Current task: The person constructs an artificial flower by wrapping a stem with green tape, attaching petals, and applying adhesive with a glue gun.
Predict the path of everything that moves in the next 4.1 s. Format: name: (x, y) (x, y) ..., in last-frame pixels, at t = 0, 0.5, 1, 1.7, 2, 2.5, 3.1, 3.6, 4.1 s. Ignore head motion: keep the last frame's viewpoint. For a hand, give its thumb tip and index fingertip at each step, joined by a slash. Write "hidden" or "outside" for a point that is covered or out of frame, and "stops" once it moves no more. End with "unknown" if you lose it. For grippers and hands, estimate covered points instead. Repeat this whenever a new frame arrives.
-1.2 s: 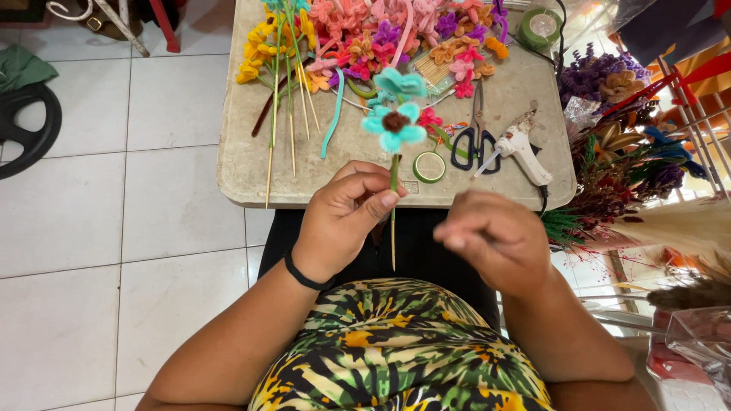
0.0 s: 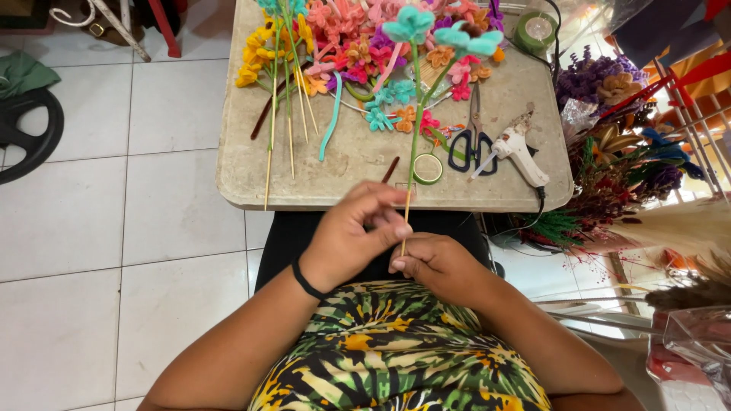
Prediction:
turquoise pipe-cleaner flower on green-wrapped stick: (415, 135) (324, 83) (298, 27) (294, 43) (304, 50) stops
left hand: (410, 232)/(406, 196) (350, 167)/(361, 167) (326, 111)/(319, 122) (321, 109)/(314, 118) (332, 145)/(321, 131) (407, 238)/(415, 234) (330, 249)/(320, 286) (328, 275)/(326, 247) (271, 278)/(251, 248)
right hand: (393, 255)/(402, 273) (390, 256)/(396, 269) (387, 240)/(394, 251) (386, 241)/(394, 254) (387, 241)/(394, 253) (392, 276)/(389, 269) (432, 293)/(427, 282) (511, 188)/(530, 166) (424, 242)/(427, 214)

